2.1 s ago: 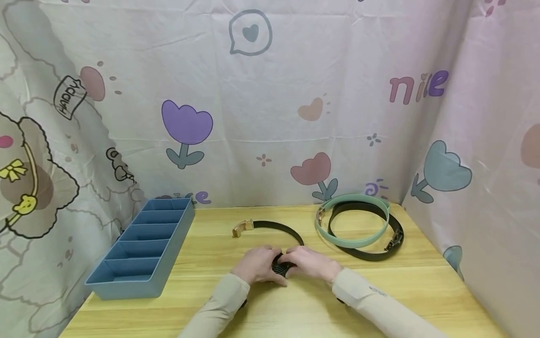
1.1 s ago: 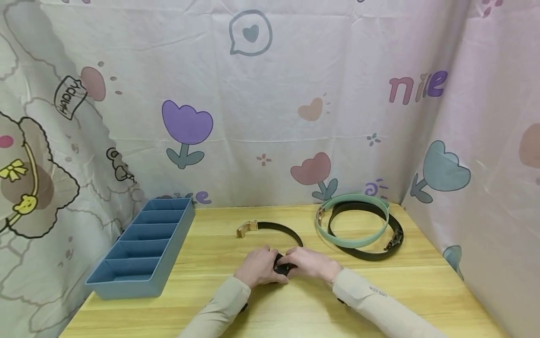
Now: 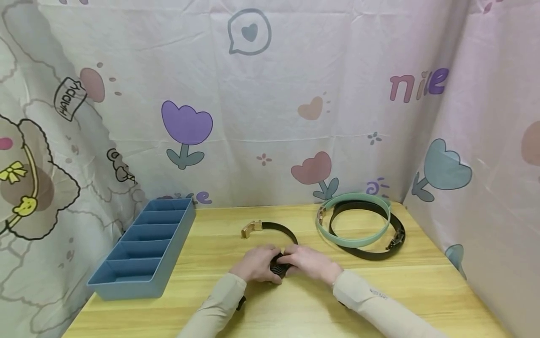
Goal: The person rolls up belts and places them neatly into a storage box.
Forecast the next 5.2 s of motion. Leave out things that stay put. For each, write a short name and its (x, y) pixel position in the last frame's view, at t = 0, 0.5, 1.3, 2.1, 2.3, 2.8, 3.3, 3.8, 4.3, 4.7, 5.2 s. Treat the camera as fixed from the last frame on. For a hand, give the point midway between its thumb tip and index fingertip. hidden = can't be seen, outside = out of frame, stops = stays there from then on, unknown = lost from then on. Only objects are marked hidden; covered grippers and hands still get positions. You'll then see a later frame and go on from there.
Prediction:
left hand: (275, 273) (275, 270) (273, 271) (276, 267) (275, 265) (279, 264) (281, 265) (278, 267) (279, 260) (281, 250) (287, 250)

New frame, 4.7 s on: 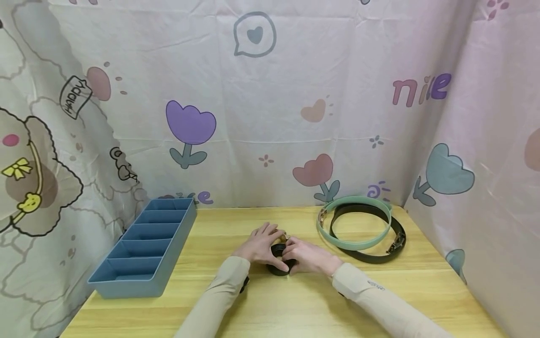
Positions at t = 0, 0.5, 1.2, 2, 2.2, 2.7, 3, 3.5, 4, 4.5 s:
black belt with gold buckle: (278, 255) (280, 258) (282, 256) (286, 257) (283, 252) (272, 238) (267, 234) (254, 229) (243, 230) (218, 226)
left hand: (281, 251) (287, 252) (284, 257) (282, 258) (279, 255) (266, 233) (262, 229) (251, 227) (239, 225) (210, 217)
right hand: (279, 272) (280, 272) (281, 272) (279, 270) (277, 267) (269, 251) (264, 247) (253, 244) (252, 239) (277, 239)

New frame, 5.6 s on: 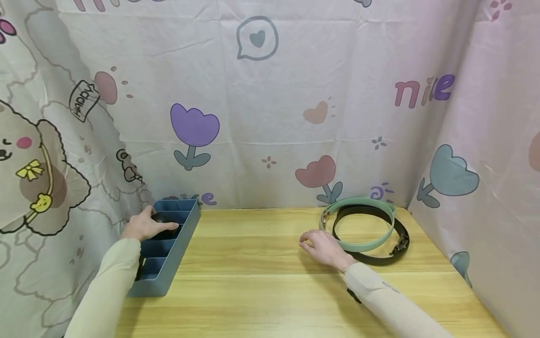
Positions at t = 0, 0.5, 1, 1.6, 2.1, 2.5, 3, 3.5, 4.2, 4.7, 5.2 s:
left hand: (155, 220) (158, 228) (158, 225) (150, 218) (175, 225) (204, 236) (245, 246) (285, 239) (315, 230) (321, 231) (319, 234)
right hand: (295, 246) (286, 254) (286, 262) (287, 266) (291, 262) (303, 249) (334, 227) (348, 225) (358, 229) (359, 232) (368, 223)

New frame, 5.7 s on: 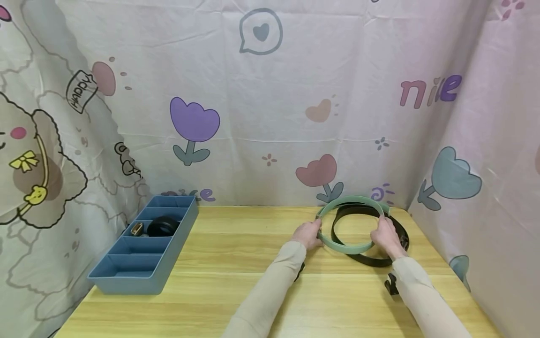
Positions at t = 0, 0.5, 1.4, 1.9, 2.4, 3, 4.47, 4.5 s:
mint green belt: (351, 224) (332, 218) (284, 248) (283, 251) (289, 247) (292, 247) (279, 240) (278, 240)
left hand: (318, 237) (302, 242) (253, 272) (253, 272) (267, 280) (251, 241) (230, 251) (228, 251)
right hand: (377, 226) (361, 211) (305, 245) (303, 245) (282, 265) (272, 274) (307, 228) (307, 227)

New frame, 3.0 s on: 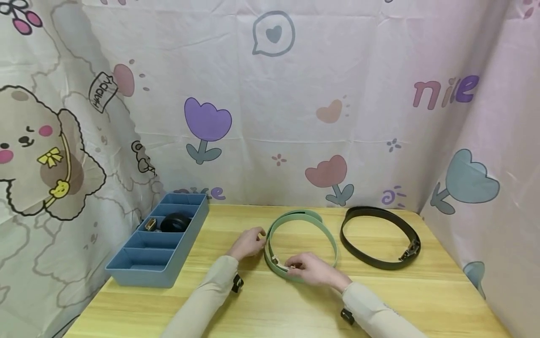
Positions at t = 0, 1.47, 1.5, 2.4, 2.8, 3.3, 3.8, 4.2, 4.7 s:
mint green belt: (300, 246) (288, 240) (287, 240) (293, 245) (293, 245) (297, 244) (301, 244) (305, 243) (309, 241)
left hand: (260, 239) (239, 249) (237, 248) (230, 245) (236, 245) (245, 244) (254, 256) (249, 260) (259, 270)
right hand: (280, 272) (315, 228) (316, 228) (286, 286) (297, 277) (268, 289) (257, 280) (263, 275) (267, 270)

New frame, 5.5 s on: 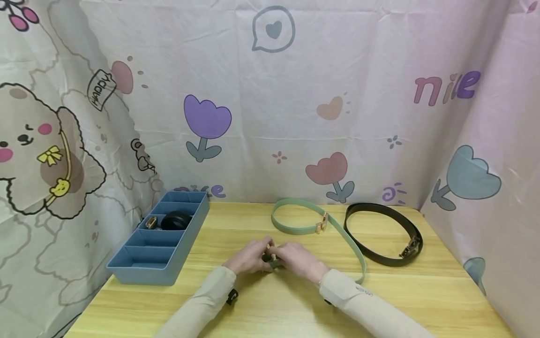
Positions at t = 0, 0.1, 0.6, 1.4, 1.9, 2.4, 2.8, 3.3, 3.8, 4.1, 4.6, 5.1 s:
left hand: (268, 264) (269, 263) (268, 271) (271, 273) (272, 271) (277, 273) (279, 274) stops
right hand: (267, 265) (267, 267) (270, 270) (273, 271) (276, 270) (280, 271) (282, 272) (282, 271) (283, 273) stops

